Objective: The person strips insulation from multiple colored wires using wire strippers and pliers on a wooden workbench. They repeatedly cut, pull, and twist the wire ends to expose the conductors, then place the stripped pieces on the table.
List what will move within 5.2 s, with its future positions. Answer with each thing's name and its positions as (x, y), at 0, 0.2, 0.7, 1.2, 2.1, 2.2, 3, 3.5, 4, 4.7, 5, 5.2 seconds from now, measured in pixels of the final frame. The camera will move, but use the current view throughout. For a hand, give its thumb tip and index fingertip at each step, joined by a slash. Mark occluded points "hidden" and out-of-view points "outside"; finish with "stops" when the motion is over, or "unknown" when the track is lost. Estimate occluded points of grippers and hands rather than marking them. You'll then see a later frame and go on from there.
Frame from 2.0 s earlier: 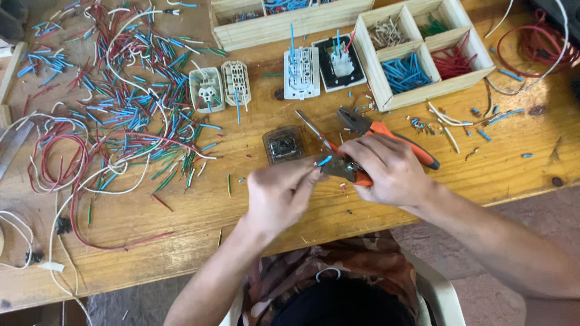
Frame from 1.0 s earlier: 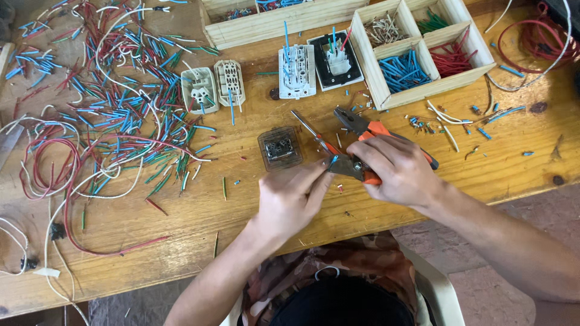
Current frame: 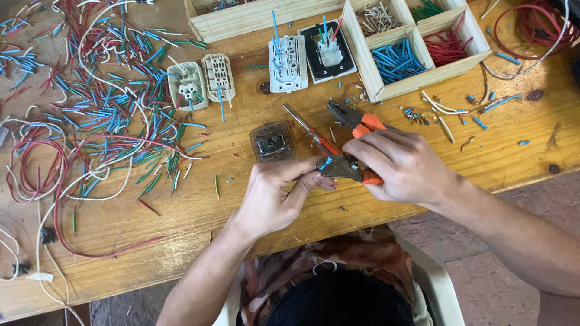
orange-handled shears: (358, 170) (356, 168) (373, 149) (377, 136) (317, 154) (318, 161) (331, 170) stops
orange and grey pliers: (370, 126) (370, 126) (370, 126) (370, 126) (370, 126) (370, 126) (383, 129) (404, 127) (399, 121) (394, 125) stops
blue wire piece: (324, 165) (324, 164) (306, 179) (309, 177) (290, 149) (293, 152) (330, 138) (337, 156) (335, 154) stops
left hand: (320, 172)/(332, 165) (321, 171)/(333, 161) (312, 160)/(326, 157) (310, 150)/(323, 159) (291, 152)/(293, 148) (294, 154)/(297, 152) (327, 141)/(329, 136) (333, 158)/(337, 154) (332, 156)/(333, 153) (331, 156)/(331, 167) (330, 162)/(330, 155) (330, 160)/(331, 155)
right hand: (369, 160)/(342, 149) (369, 160)/(341, 148) (366, 155)/(351, 143) (346, 140)/(351, 119) (310, 168)/(323, 145) (321, 161)/(331, 139) (386, 148)/(386, 109) (419, 131)/(388, 121) (402, 121)/(381, 121) (405, 126)/(385, 123) (398, 129)/(386, 126) (402, 130)/(387, 128)

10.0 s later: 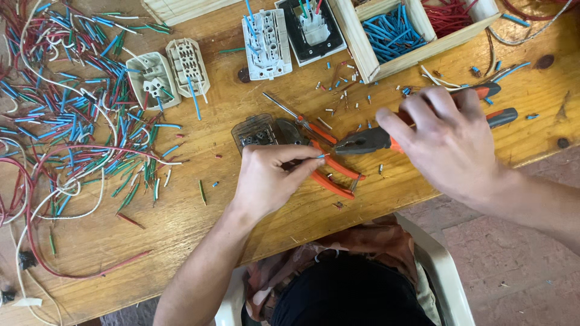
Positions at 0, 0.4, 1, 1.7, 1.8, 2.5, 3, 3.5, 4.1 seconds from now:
right hand: (408, 113)/(393, 116) (394, 115)/(376, 115) (404, 112)/(385, 112) (400, 115)/(383, 114) (408, 112)/(383, 114) (397, 120)/(384, 118) (408, 118)/(383, 116) (399, 119)/(381, 117) (395, 131)/(381, 123)

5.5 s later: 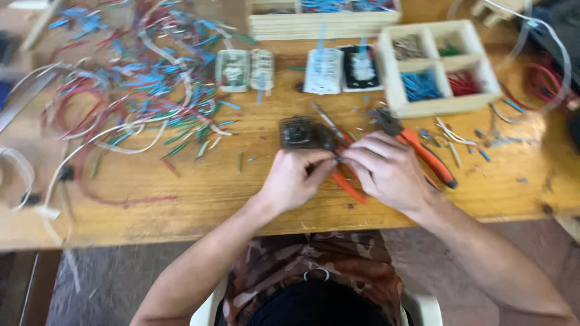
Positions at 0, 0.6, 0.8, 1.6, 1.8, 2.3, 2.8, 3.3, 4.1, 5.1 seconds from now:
blue wire piece: (338, 158) (261, 162) (238, 165) (183, 172) (171, 184) (167, 194) stops
short green wire piece: (295, 69) (295, 69) (295, 69) (295, 69) (295, 69) (295, 69) (295, 69) (295, 69) hidden (280, 106)
left hand: (333, 161)/(336, 165) (241, 176)/(246, 173) (205, 177)/(207, 182) (142, 211)/(149, 206) (147, 207)/(153, 203) (190, 204)/(187, 201) (232, 197)/(225, 196) (247, 184)/(242, 180) (309, 129)/(298, 106) (280, 110)/(278, 115)
right hand: (346, 156)/(343, 159) (261, 160)/(261, 158) (244, 168)/(245, 165) (203, 179)/(209, 177) (188, 187)/(195, 185) (228, 192)/(224, 188) (264, 202)/(265, 199) (266, 192)/(272, 186) (294, 56)/(295, 58) (278, 108)/(271, 96)

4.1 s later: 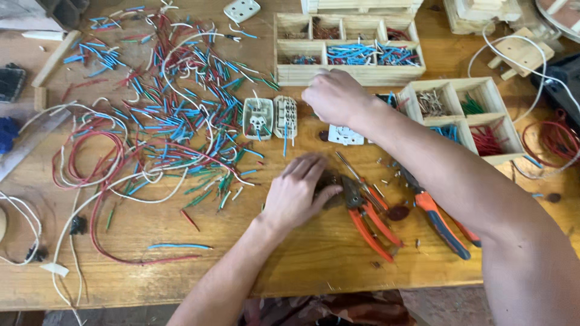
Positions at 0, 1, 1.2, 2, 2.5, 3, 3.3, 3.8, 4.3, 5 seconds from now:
orange and grey pliers: (426, 200) (426, 200) (426, 200) (434, 198) (499, 207) (480, 221) (469, 222) (472, 221) (484, 229) (478, 224)
short green wire piece: hidden (309, 162) (328, 177) (434, 195) (427, 185) (433, 192) (430, 194) (437, 207) (455, 233) (460, 243)
left hand: (340, 187)/(326, 161) (313, 171)/(310, 176) (331, 190)/(327, 176) (439, 207)/(439, 203) (432, 181)/(442, 183) (442, 198)/(447, 197) (444, 206)/(438, 201) (435, 209)/(421, 211) (464, 231)/(468, 225) (465, 228)/(471, 232)
right hand: (317, 103)/(317, 104) (313, 171)/(306, 159) (336, 184)/(333, 171) (430, 221)/(440, 211) (475, 212)/(484, 214) (466, 229)/(481, 239) (462, 229)/(480, 240) (475, 226)/(491, 241) (490, 215)/(496, 233) (482, 203)/(490, 224)

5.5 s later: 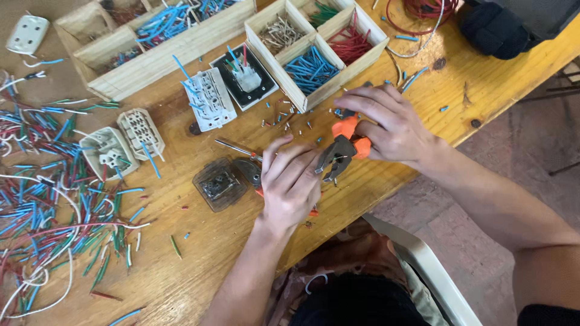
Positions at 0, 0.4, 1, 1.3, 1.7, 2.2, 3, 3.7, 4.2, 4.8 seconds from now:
orange and grey pliers: (353, 137) (356, 135) (344, 127) (352, 120) (352, 124) (343, 141) (337, 140) (332, 144) (340, 144) (352, 150)
short green wire piece: (333, 161) (331, 157) (316, 143) (310, 137) (285, 141) (293, 140) (277, 130) (294, 131) (308, 152) hidden
left hand: (320, 159)/(327, 157) (319, 155)/(324, 154) (312, 144)/(322, 144) (310, 143)/(325, 142) (297, 134)/(301, 133) (300, 139)/(294, 134) (269, 134)/(283, 132) (289, 139)/(288, 134) (298, 151)/(301, 154) (316, 176)/(316, 172)
right hand: (346, 125)/(363, 132) (347, 138)/(367, 133) (340, 133)/(359, 133) (344, 133)/(364, 132) (341, 142)/(362, 152) (334, 161)/(357, 168) (336, 143)/(366, 169) (328, 161)/(353, 158) (337, 140)/(357, 147) (342, 147)/(357, 150)

